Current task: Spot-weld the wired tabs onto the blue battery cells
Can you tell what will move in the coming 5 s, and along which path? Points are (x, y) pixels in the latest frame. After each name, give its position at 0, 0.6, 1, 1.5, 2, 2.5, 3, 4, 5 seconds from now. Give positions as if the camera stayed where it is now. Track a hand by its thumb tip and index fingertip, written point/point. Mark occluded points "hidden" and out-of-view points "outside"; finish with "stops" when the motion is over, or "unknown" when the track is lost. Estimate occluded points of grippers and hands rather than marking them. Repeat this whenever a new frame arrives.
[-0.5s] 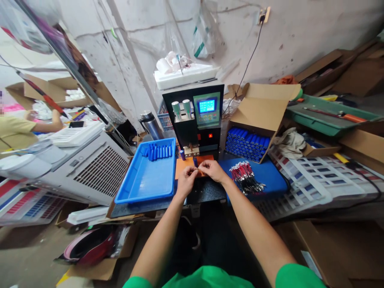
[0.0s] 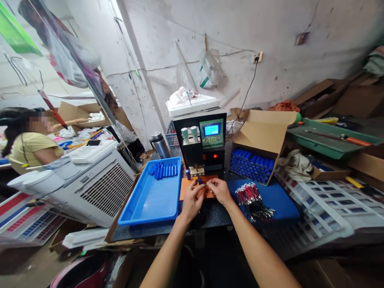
blue battery cell: (200, 181) (201, 189) (199, 181) (202, 180) (201, 181) (201, 181) (200, 181) (201, 180) (220, 178)
red and black wire lead with tabs: (205, 185) (206, 184) (207, 178) (208, 179) (204, 177) (204, 177) (204, 177) (203, 177) (228, 175)
left hand: (202, 191)/(204, 185) (200, 191)/(202, 183) (203, 184)/(203, 183) (204, 184)/(203, 178) (203, 184)/(203, 178) (202, 183)/(202, 177) (202, 184)/(201, 178) (203, 184)/(203, 178) (219, 182)/(218, 175)
right hand: (207, 182)/(208, 186) (209, 179)/(210, 183) (209, 177)/(211, 182) (208, 175)/(210, 180) (204, 176)/(205, 180) (202, 175)/(205, 179) (202, 175)/(205, 179) (202, 175)/(205, 179) (216, 242)/(215, 246)

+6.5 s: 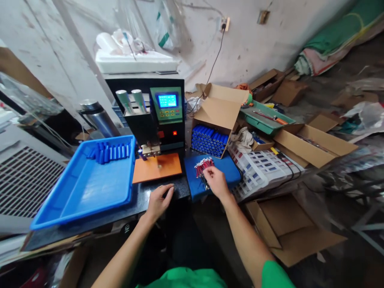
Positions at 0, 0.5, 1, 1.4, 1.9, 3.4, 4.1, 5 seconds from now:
blue battery cell: (142, 154) (142, 154) (142, 154) (142, 154) (142, 154) (153, 167) stops
red and black wire lead with tabs: hidden (199, 166) (201, 157) (177, 172) (162, 185) (160, 163) stops
left hand: (173, 189)/(175, 186) (172, 191)/(175, 189) (170, 189)/(172, 184) (174, 182)/(175, 179) (164, 188)/(164, 193) (158, 170)/(159, 164) stops
right hand: (204, 171)/(203, 174) (203, 170)/(202, 170) (200, 153)/(203, 156) (176, 169)/(180, 171) (162, 186)/(165, 187) (158, 160)/(159, 163) stops

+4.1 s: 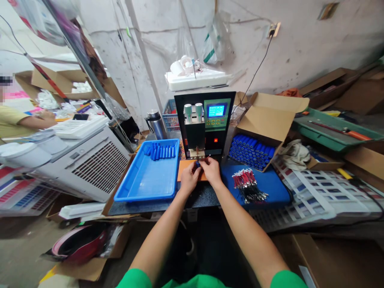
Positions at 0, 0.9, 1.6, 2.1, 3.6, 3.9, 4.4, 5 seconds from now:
red and black wire lead with tabs: (201, 162) (200, 161) (203, 164) (203, 165) (207, 167) (208, 165) (207, 165) (204, 162)
left hand: (200, 168)/(200, 163) (200, 167)/(200, 164) (201, 168)/(201, 163) (200, 168)/(200, 162) (200, 176)/(203, 168) (202, 173)/(204, 165) (203, 164)/(200, 167) (200, 167)/(200, 162)
right hand: (200, 159)/(200, 162) (200, 159)/(201, 163) (202, 164)/(204, 166) (204, 166)/(207, 170) (208, 165)/(208, 168) (210, 163)/(210, 166) (209, 162)/(209, 165) (206, 160)/(207, 164)

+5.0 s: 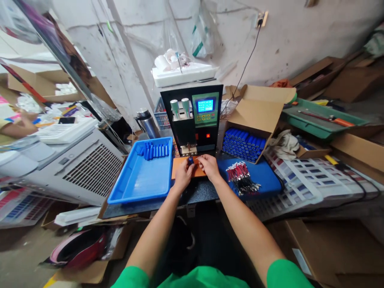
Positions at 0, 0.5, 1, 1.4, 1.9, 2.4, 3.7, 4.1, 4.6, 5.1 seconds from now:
left hand: (193, 164)/(193, 160) (191, 165)/(192, 162) (191, 166)/(192, 161) (192, 165)/(192, 160) (192, 166)/(192, 160) (193, 164)/(193, 160) (247, 144)/(252, 130) (210, 179)/(211, 175) (203, 183)/(204, 181) (203, 182)/(205, 181)

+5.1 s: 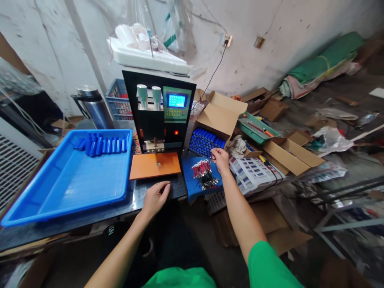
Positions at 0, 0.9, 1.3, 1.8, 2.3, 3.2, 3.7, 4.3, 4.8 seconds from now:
red and black wire lead with tabs: hidden hidden (195, 164) (203, 160) (184, 167) (157, 176) (162, 170) stops
left hand: (169, 185)/(170, 183) (170, 187)/(171, 184) (185, 182)/(185, 176) (191, 181)/(190, 181) (184, 175)/(183, 173) (160, 179)/(159, 184) (95, 162)/(82, 156) (94, 163)/(83, 157) (96, 158)/(89, 155)
right hand: (212, 149)/(212, 151) (195, 160)/(195, 163) (195, 159)/(195, 162) (203, 151)/(203, 154) (185, 156)/(186, 159) (156, 177)/(159, 180) (159, 167)/(162, 171) stops

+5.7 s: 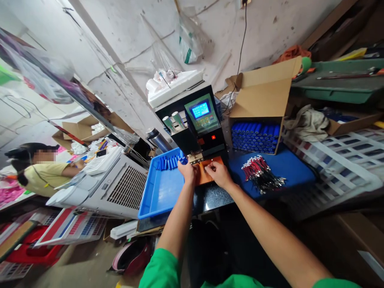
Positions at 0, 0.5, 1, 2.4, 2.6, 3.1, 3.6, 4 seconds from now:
left hand: (190, 155)/(187, 158) (194, 161)/(189, 160) (194, 159)/(189, 158) (205, 168)/(204, 165) stops
right hand: (206, 167)/(208, 170) (206, 167)/(208, 170) (207, 167)/(208, 170) (209, 162)/(212, 165) (209, 161)/(211, 164) (202, 161)/(204, 163) stops

